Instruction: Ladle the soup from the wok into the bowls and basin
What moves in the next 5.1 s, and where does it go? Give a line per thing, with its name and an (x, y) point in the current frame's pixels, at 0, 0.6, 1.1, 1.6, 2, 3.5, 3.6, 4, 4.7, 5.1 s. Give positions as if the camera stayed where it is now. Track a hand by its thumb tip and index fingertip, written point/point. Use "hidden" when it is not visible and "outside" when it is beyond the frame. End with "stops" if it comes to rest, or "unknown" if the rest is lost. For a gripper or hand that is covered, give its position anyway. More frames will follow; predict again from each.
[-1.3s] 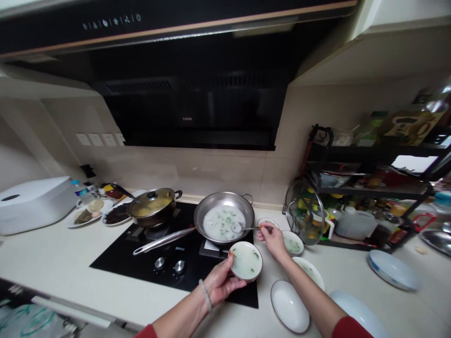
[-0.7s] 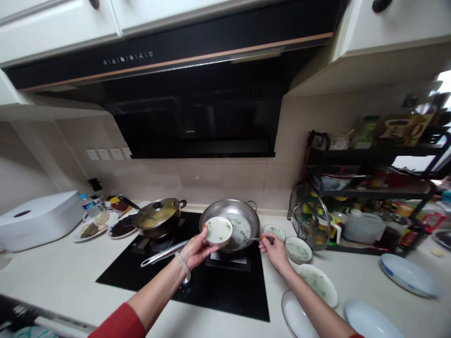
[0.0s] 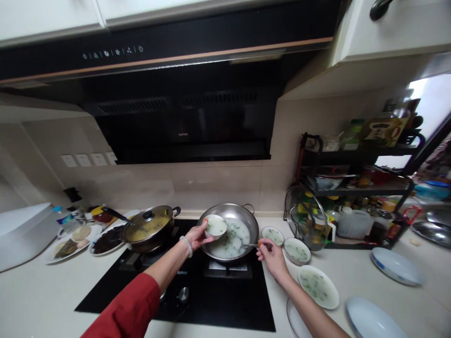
small white bowl with dark rim: (215, 226) (212, 223) (219, 217) (206, 226) (230, 278) (279, 266) stops
metal ladle: (249, 245) (249, 246) (246, 242) (246, 244) (250, 244) (254, 249) (252, 250) (247, 254) (239, 256) (235, 256)
left hand: (209, 219)/(211, 225) (215, 217)/(208, 215) (221, 229)/(220, 212) (197, 219)/(201, 227) (218, 263)/(226, 270) unknown
right hand: (260, 243)/(259, 242) (258, 243)/(257, 242) (256, 247)/(252, 245) (255, 250)/(252, 247) (260, 245)/(258, 243) (258, 257)/(254, 253) (256, 262)/(252, 255) (249, 273)/(244, 263) (373, 334)/(375, 330) (339, 308)/(340, 304)

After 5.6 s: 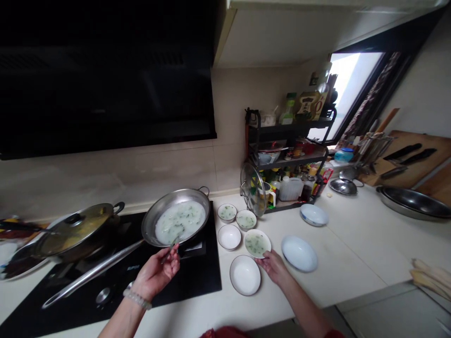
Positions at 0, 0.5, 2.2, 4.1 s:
metal ladle: (177, 239) (175, 239) (150, 247) (160, 243)
shallow white dish: (257, 244) (259, 244) hidden (265, 250)
left hand: (173, 250)/(177, 243) (173, 249)/(177, 244) (150, 250)/(158, 249) (153, 253)/(158, 250)

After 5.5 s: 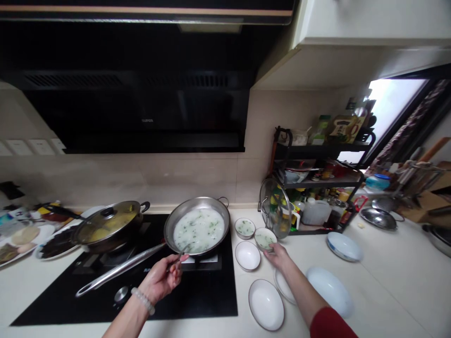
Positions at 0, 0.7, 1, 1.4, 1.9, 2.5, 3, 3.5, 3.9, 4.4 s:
metal ladle: (185, 252) (184, 250) (184, 250) (185, 250) (181, 252) (176, 254) (175, 253) (176, 254) (179, 254) (180, 252)
small white bowl with dark rim: (265, 239) (265, 240) (266, 239) (265, 235) (240, 219) (212, 220) (209, 213) (221, 217) (252, 232) (273, 247)
right hand: (267, 239)/(267, 238) (267, 240)/(265, 241) (267, 244)/(268, 242) (267, 244)/(270, 240) (247, 226)/(249, 223) (216, 217)/(219, 215) (211, 218)/(213, 203) (226, 214)/(230, 213) (259, 243)/(259, 237) (279, 254)/(279, 247)

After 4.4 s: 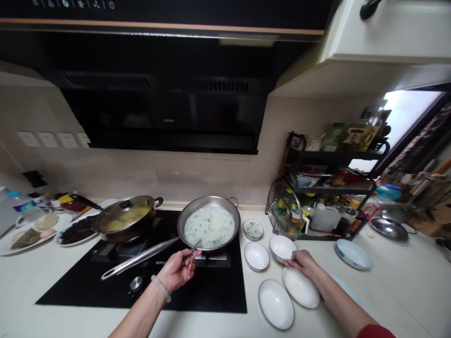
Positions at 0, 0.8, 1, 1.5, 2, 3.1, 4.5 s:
right hand: (289, 257)/(289, 249) (284, 250)/(283, 245) (288, 256)/(286, 248) (263, 227)/(263, 229) (254, 222)/(252, 224) (256, 225)/(256, 224) unknown

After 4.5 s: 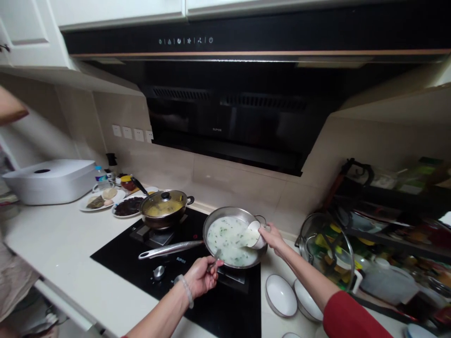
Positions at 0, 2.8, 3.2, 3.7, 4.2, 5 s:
metal ladle: (217, 255) (221, 257) (223, 260) (224, 261) (224, 248) (223, 244)
left hand: (217, 259)/(222, 262) (218, 262)/(224, 265) (220, 263)/(226, 266) (223, 264)/(229, 268) (222, 273)/(218, 281) (211, 249)/(207, 252)

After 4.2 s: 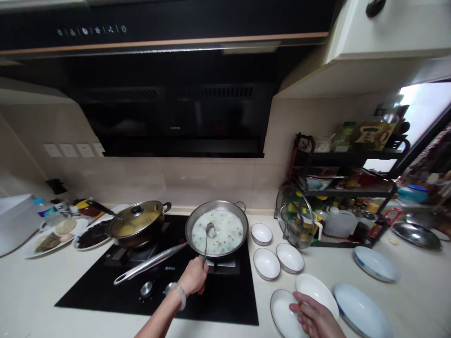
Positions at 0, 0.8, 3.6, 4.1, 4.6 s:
metal ladle: (207, 242) (205, 238) hidden (286, 269) (286, 269)
left hand: (209, 265)/(206, 273) (194, 247)/(190, 252) unknown

